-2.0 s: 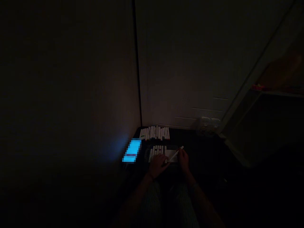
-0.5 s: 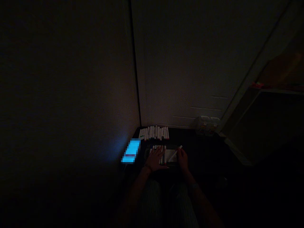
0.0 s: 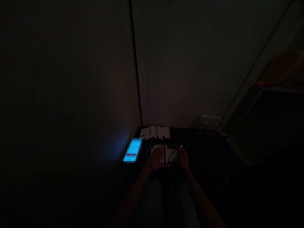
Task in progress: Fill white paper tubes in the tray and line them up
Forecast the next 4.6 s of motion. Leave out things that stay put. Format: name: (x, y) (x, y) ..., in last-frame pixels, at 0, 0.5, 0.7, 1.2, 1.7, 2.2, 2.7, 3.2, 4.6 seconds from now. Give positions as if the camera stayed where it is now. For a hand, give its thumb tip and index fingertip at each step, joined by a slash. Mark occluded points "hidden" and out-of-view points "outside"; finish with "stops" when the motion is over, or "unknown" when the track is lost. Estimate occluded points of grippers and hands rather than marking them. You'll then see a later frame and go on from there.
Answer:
right hand: (180, 149)/(177, 149) (180, 149)/(177, 149) (180, 149)/(177, 149) (179, 150)/(177, 150) (173, 153)/(172, 151) (173, 153)/(172, 153) (175, 152)/(173, 150) stops

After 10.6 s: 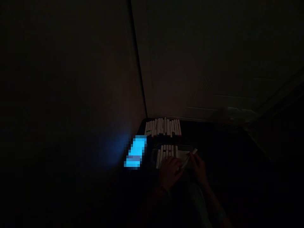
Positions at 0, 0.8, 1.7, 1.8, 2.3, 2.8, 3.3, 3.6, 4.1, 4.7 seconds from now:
white paper tube: (188, 160) (187, 159) (186, 158) (186, 158) (186, 158) (182, 156) stops
left hand: (183, 169)/(184, 166) (179, 165)/(181, 159) (186, 171)/(179, 153) (186, 174)/(181, 154) (180, 172)/(180, 155) (180, 170)/(180, 155) (180, 171)/(178, 153) (181, 171)/(179, 154) (180, 171)/(183, 163) (180, 171)/(183, 161)
right hand: (191, 156)/(188, 153) (190, 155)/(187, 152) (189, 155)/(192, 144) (189, 155)/(192, 144) (192, 153)/(192, 144) (184, 148)/(184, 141) (181, 147)/(181, 141) (182, 145)/(181, 141) (186, 149)/(181, 142) (185, 148)/(181, 143)

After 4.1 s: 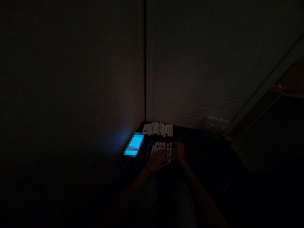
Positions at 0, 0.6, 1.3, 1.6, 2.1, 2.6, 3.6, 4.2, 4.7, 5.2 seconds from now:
left hand: (168, 164)/(172, 158) (168, 164)/(172, 157) (169, 164)/(172, 157) (168, 164)/(172, 157) (168, 164)/(172, 157) (168, 164)/(172, 157) (168, 164)/(172, 157) (168, 164)/(170, 160) (165, 166)/(170, 161) (163, 164)/(164, 149)
right hand: (176, 148)/(172, 142) (174, 147)/(171, 143) (174, 147)/(171, 143) (174, 147)/(171, 143) (174, 146)/(171, 144) (174, 147)/(171, 144) (173, 147)/(170, 145) (170, 150)/(169, 144) (172, 152)/(170, 145) (165, 163)/(167, 153)

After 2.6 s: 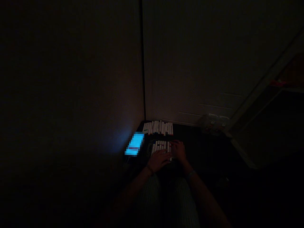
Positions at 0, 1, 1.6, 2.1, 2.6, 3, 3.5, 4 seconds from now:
left hand: (169, 162)/(173, 156) (169, 163)/(173, 156) (169, 163)/(171, 158) (166, 164)/(171, 159) (164, 162)/(165, 147) (164, 162)/(166, 150) (164, 162)/(166, 153) (160, 163)/(161, 152)
right hand: (175, 145)/(171, 143) (174, 145)/(170, 143) (171, 148)/(170, 143) (172, 151)/(171, 144) (166, 161)/(168, 151) (169, 161)/(168, 152) (168, 162)/(166, 154) (184, 156)/(183, 147)

